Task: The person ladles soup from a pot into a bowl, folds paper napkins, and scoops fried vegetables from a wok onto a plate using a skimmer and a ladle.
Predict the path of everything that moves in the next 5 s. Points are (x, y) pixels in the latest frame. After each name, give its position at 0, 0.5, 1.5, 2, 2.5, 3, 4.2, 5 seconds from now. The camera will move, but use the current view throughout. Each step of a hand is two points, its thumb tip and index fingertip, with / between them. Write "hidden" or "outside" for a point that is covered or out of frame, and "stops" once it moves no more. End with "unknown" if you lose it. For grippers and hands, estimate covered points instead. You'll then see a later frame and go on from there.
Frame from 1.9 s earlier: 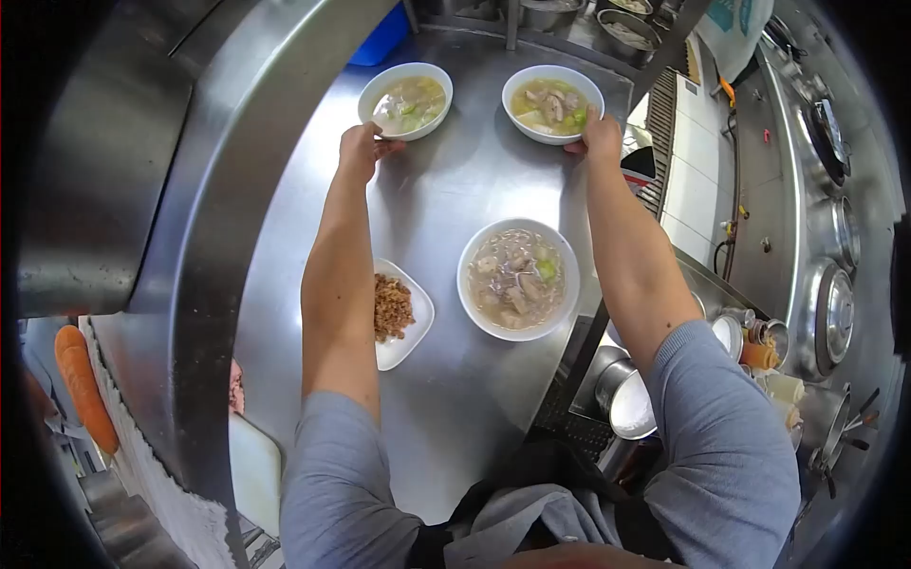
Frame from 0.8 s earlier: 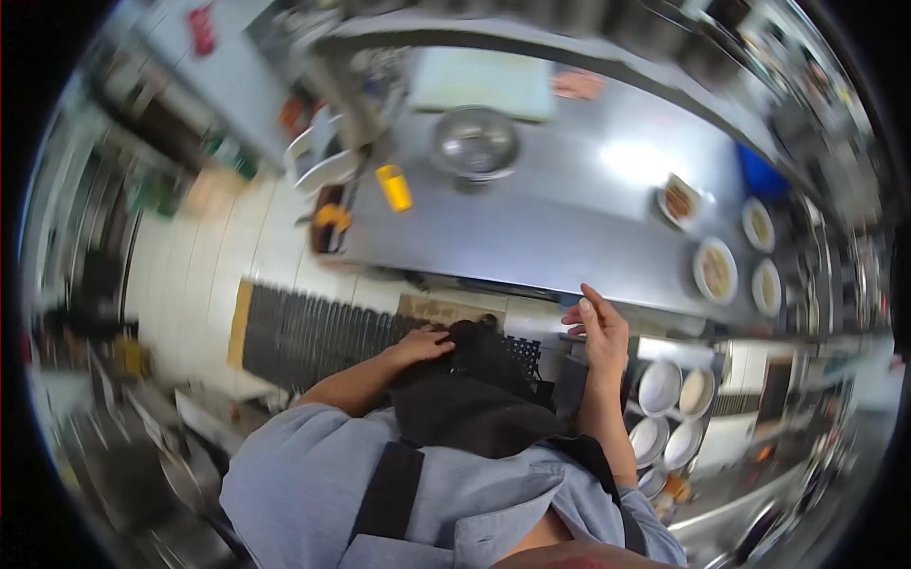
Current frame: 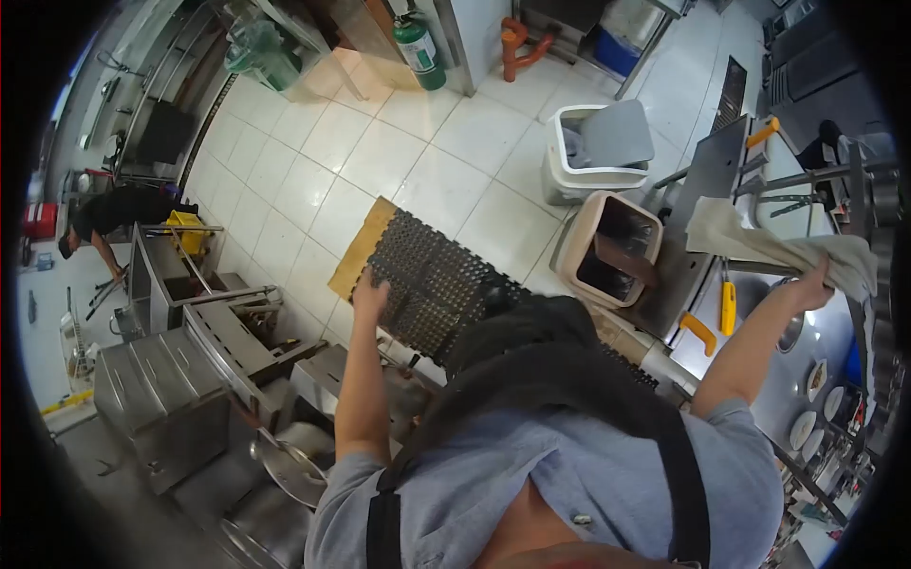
round white plate: hidden hidden hidden hidden (794, 247) (794, 247) (793, 247) (816, 156)
left hand: (386, 282)/(369, 264) (403, 117)/(401, 107) (720, 53)/(723, 58) (743, 105)/(741, 107) (761, 130)/(759, 134) (767, 150)/(766, 155) (803, 243)/(796, 251) (816, 146)/(814, 155)
right hand: (821, 248)/(826, 263) (839, 265)/(838, 284) (765, 106)/(768, 118) (760, 135)/(762, 142) (783, 200)/(784, 210) (788, 261)/(788, 268) (782, 236)/(781, 244) (791, 159)/(790, 168)

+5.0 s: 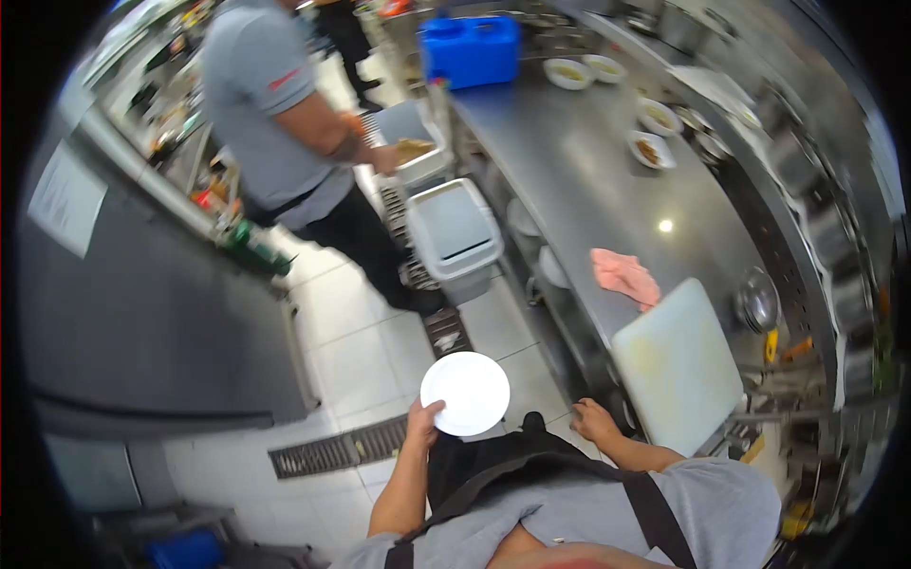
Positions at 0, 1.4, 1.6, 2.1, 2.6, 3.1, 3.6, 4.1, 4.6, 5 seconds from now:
round white plate: (465, 393) (213, 178) (233, 130) (243, 103) (310, 45) (363, 17) outside outside outside (597, 13)
round white plate: (465, 395) (215, 181) (234, 132) (244, 106) (310, 47) (363, 20) outside outside outside (602, 18)
left hand: (443, 405)/(441, 388) (203, 191)/(208, 187) (221, 141)/(227, 138) (232, 109)/(237, 108) (302, 46)/(310, 46) (354, 20)/(356, 22) outside outside outside (544, 34)/(546, 37)
right hand: (575, 421)/(576, 407) (301, 226)/(310, 227) (308, 219)/(316, 221) (318, 172)/(323, 174) (330, 64)/(337, 68) (371, 13)/(374, 18) outside outside outside (595, 14)/(597, 19)

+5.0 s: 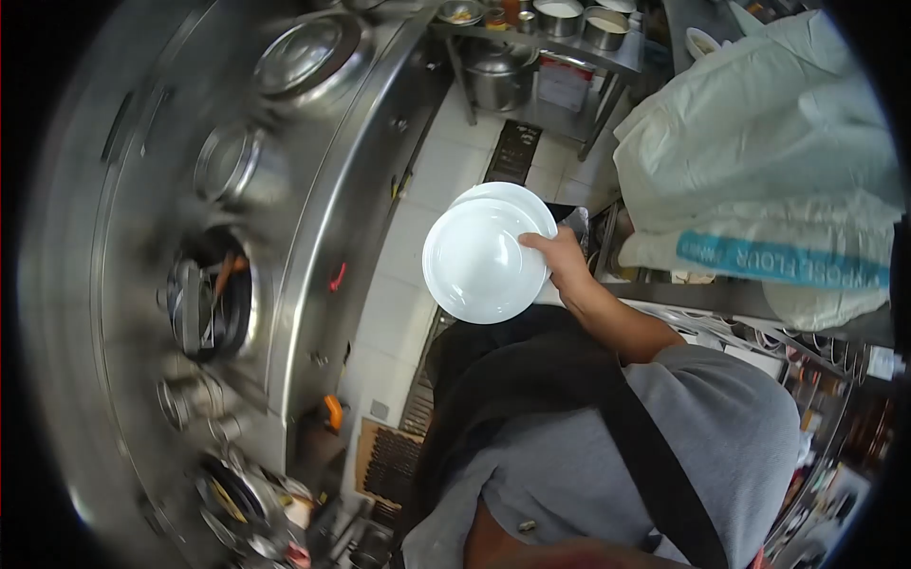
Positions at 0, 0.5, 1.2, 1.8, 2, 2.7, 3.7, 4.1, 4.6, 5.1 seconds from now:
white bowl of soup with meat and greens: hidden (721, 118) (721, 118) (721, 118) (721, 118) (722, 106) (557, 157) (509, 374) (462, 530) (477, 549)
round white plate: (484, 262) (516, 131) (624, 66) (674, 72) (673, 80) (643, 105) (432, 255) (391, 367) (366, 481) (402, 532)
round white plate: (503, 228) (554, 148) (620, 112) (652, 77) (651, 82) (624, 99) (413, 232) (386, 339) (368, 458) (402, 514)
left hand: (443, 409)/(438, 405) (384, 136)/(381, 128) (601, 59)/(605, 59) (660, 66)/(666, 69) (670, 74)/(674, 79) (707, 92)/(711, 101) (564, 134)/(572, 155) (542, 334)/(543, 351) (493, 503)/(494, 504) (494, 524)/(503, 524)
right hand: (527, 244)/(524, 235) (559, 160)/(564, 164) (629, 108)/(635, 125) (670, 90)/(683, 113) (671, 105)/(667, 117) (647, 122)/(640, 133) (401, 270)/(402, 279) (358, 372)/(358, 372) (343, 469)/(342, 462) (390, 521)/(390, 515)

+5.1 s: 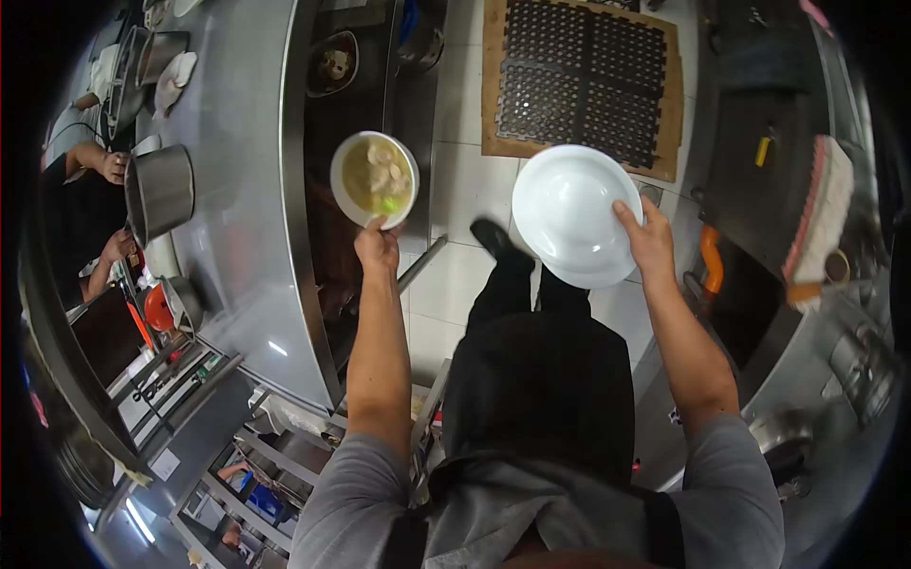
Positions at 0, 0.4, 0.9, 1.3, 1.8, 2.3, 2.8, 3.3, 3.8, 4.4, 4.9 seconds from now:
white bowl of soup with meat and greens: (374, 179) (347, 125) (323, 80) (323, 80) hidden hidden hidden hidden hidden hidden hidden
round white plate: (576, 211) (496, 135) (388, 127) (339, 139) (341, 98) (341, 98) (341, 98) (341, 98) (341, 98) (341, 98) hidden
round white plate: (584, 240) (508, 162) (419, 154) (428, 103) (548, 73) (577, 64) (583, 58) outside hidden hidden hidden
square white dish of mixed food: (332, 64) (332, 64) (332, 64) (332, 64) (332, 64) (335, 54) (339, 40) hidden hidden hidden hidden
left hand: (384, 216)/(374, 203) (355, 160)/(351, 152) (376, 179)/(370, 178) (325, 190)/(328, 183) (349, 150)/(347, 153) (344, 74)/(348, 77) (351, 64)/(345, 68) (339, 157)/(343, 152) (366, 179)/(370, 172) (344, 162)/(347, 146) (521, 326)/(506, 315)
right hand: (617, 204)/(618, 201) (535, 136)/(538, 134) (420, 121)/(426, 120) (449, 97)/(447, 85) (572, 80)/(571, 77) (600, 79)/(599, 77) (612, 75)/(608, 68) outside unknown

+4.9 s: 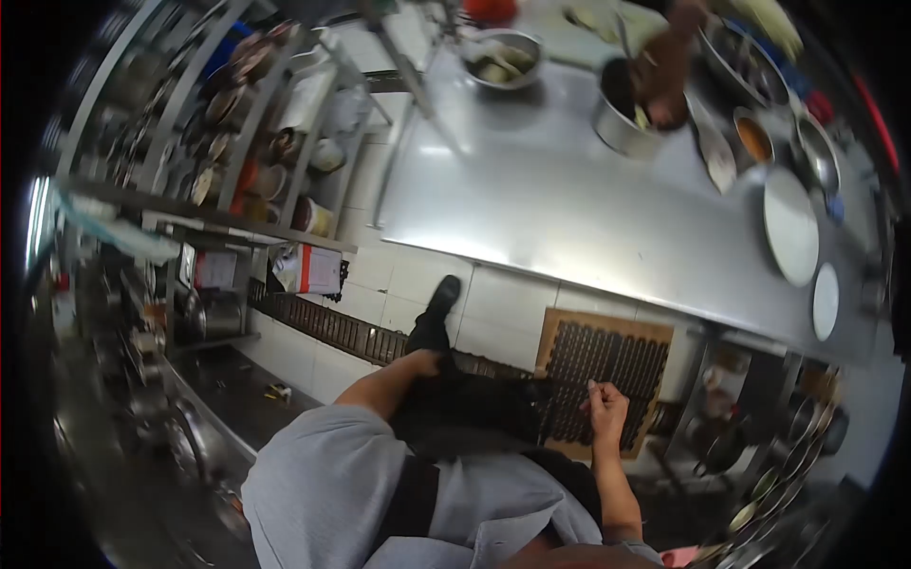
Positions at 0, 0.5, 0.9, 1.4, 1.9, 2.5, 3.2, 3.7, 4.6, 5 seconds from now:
left hand: (440, 374)/(442, 356) (304, 247)/(304, 243) (299, 180)/(302, 181) (360, 35)/(364, 40) outside outside (260, 43)/(262, 48) (204, 43)/(203, 48) (177, 71)/(177, 76) (180, 102)/(180, 106)
right hand: (594, 384)/(589, 394) (353, 19)/(373, 2) (382, 99)/(407, 80) outside outside outside outside (189, 15)/(188, 17) (181, 61)/(184, 61) (159, 84)/(160, 86)

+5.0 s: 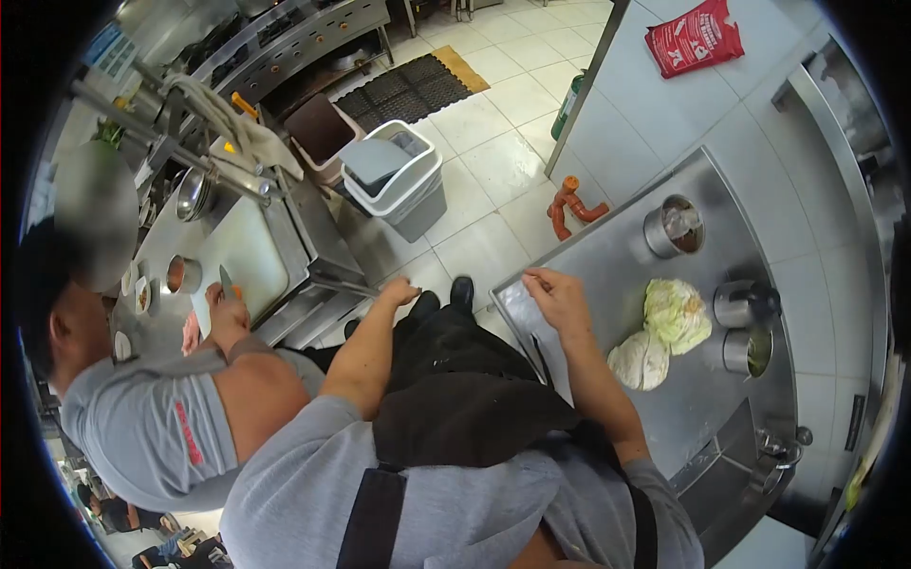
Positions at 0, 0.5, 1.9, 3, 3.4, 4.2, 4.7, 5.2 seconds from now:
white bowl of soup with greens: (121, 348) (121, 348) (121, 348) (121, 348) (120, 347) (102, 268) (158, 123) (231, 40)
left hand: (415, 293)/(408, 286) (400, 204)/(396, 203) (250, 82)/(243, 89) (114, 252)/(116, 262) (123, 346)/(128, 352) (102, 271)/(105, 277) (149, 129)/(151, 130) (218, 47)/(220, 47)
right hand: (529, 280)/(529, 275) (546, 227)/(551, 243) (422, 12)/(428, 13) (173, 142)/(175, 141) (184, 122)/(185, 119) (194, 117)/(197, 115) (228, 61)/(232, 61) outside

